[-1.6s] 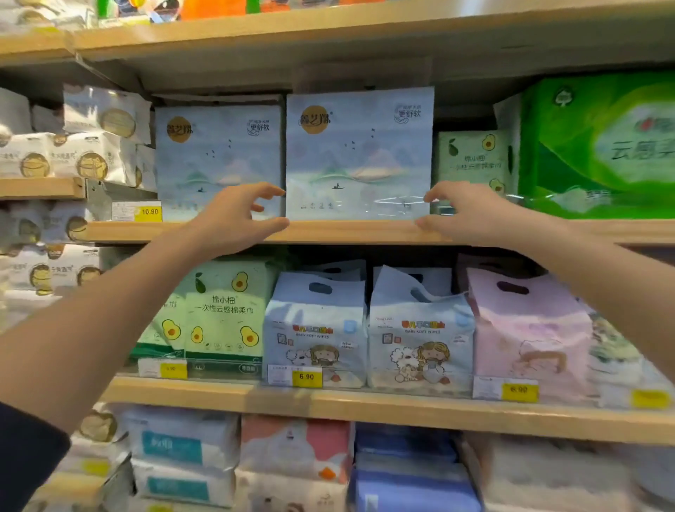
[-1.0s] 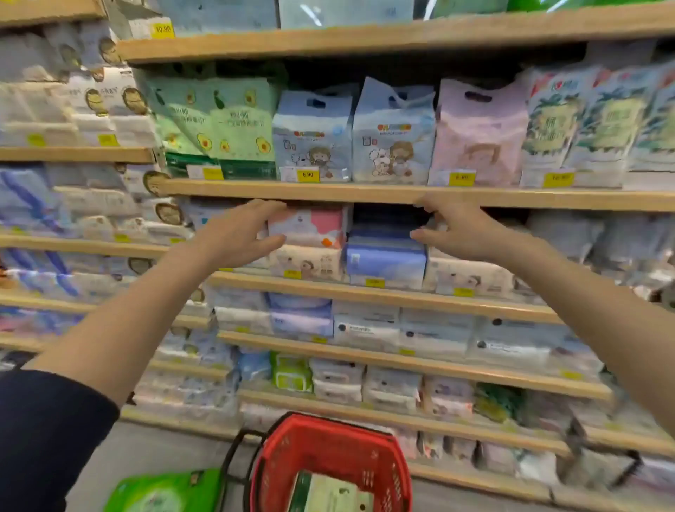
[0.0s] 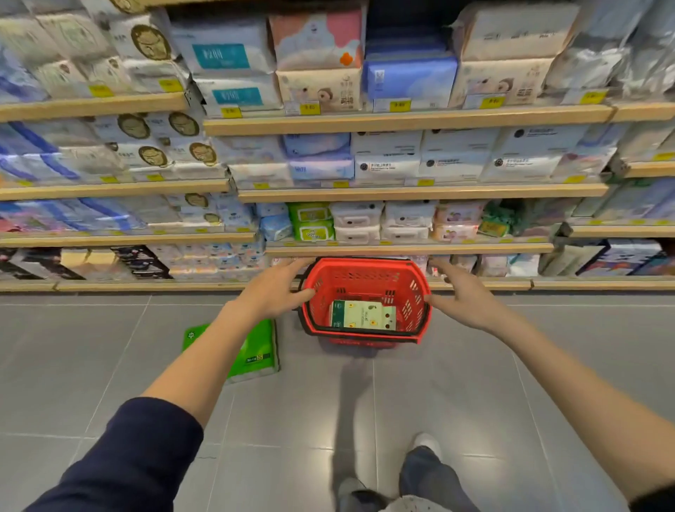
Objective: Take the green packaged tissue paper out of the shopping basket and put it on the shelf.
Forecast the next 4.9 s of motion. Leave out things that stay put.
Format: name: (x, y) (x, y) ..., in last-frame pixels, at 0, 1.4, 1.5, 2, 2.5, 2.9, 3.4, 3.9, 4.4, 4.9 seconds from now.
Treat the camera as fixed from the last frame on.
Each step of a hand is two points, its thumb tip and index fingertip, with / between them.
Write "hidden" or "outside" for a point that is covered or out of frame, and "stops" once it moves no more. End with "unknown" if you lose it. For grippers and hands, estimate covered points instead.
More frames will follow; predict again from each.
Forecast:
light green avocado-print tissue pack: (363, 316) (363, 316) (363, 316) (363, 316) (364, 315) (365, 313) (376, 295) (395, 245) (476, 99) outside
left hand: (314, 289)/(314, 255) (335, 246)/(351, 236) (337, 252)/(352, 244) (338, 302)/(355, 295) (341, 319)/(362, 302) (342, 317)/(364, 299) (353, 296)/(378, 278) (367, 253)/(396, 225) (419, 140)/(455, 58) outside
right hand: (427, 297)/(428, 264) (348, 266)/(369, 266) (345, 270)/(368, 273) (351, 313)/(372, 318) (348, 319)/(377, 326) (349, 318)/(380, 320) (359, 296)/(394, 302) (375, 256)/(417, 254) (440, 140)/(507, 91) outside

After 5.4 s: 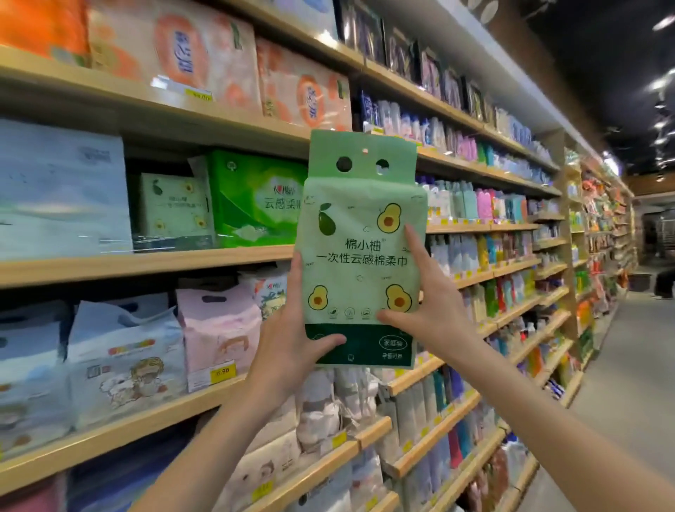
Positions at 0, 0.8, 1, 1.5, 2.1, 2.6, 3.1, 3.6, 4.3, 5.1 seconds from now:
light green avocado-print tissue pack: (361, 249) (240, 151) (222, 131) (209, 144) (197, 179) (187, 200) (184, 203) (186, 203) (199, 205) hidden
left hand: (349, 338)/(299, 249) (224, 223)/(195, 148) (207, 197)/(174, 120) (191, 201)/(169, 136) (180, 227)/(160, 162) (176, 233)/(151, 174) (173, 233)/(147, 176) (168, 226)/(143, 171) (127, 267)/(118, 244) unknown
right hand: (376, 313)/(407, 221) (250, 207)/(273, 139) (232, 186)/(259, 119) (216, 192)/(238, 139) (202, 217)/(219, 166) (198, 227)/(206, 176) (202, 230)/(200, 181) (203, 221)/(209, 182) (219, 264)/(216, 243) outside

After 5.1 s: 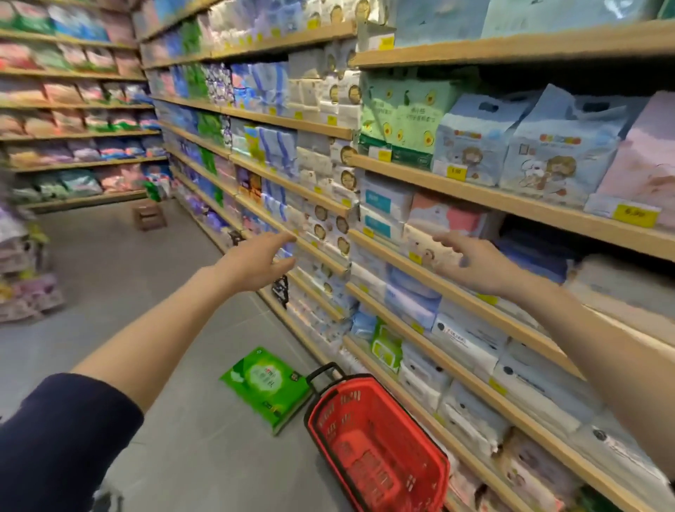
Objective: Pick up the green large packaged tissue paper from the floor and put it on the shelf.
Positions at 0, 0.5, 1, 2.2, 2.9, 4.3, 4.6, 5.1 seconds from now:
large bright green tissue pack: (267, 384) (267, 384) (267, 384) (267, 384) (267, 384) (268, 381) (269, 377) (272, 332)
left hand: (297, 257)/(297, 233) (84, 338)/(89, 305) (15, 348)/(22, 324) (207, 258)/(214, 251) (231, 286)/(241, 284) (245, 372)/(255, 356) (244, 371)/(255, 353) (246, 325)/(258, 309)
right hand: (432, 265)/(431, 239) (238, 318)/(244, 290) (164, 325)/(172, 300) (268, 277)/(279, 269) (268, 312)/(283, 311) (273, 404)/(298, 391) (274, 398)/(296, 380) (277, 352)/(302, 337)

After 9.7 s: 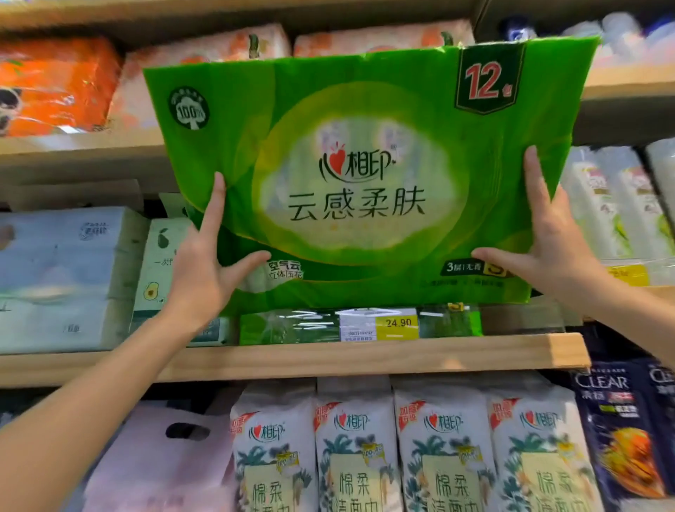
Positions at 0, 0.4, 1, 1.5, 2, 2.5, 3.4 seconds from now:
large bright green tissue pack: (367, 182) (368, 209) (362, 221) (360, 222) (363, 227) (367, 226) (373, 243)
left hand: (272, 254)/(220, 170) (280, 267)/(231, 189) (271, 286)/(227, 211) (291, 196)/(234, 119) (313, 185)/(270, 108) (317, 187)/(277, 103) (322, 225)/(303, 174)
right hand: (471, 250)/(531, 141) (464, 268)/(511, 169) (475, 283)/(509, 191) (416, 183)/(473, 130) (393, 163)/(447, 109) (398, 163)/(443, 96) (400, 215)/(421, 168)

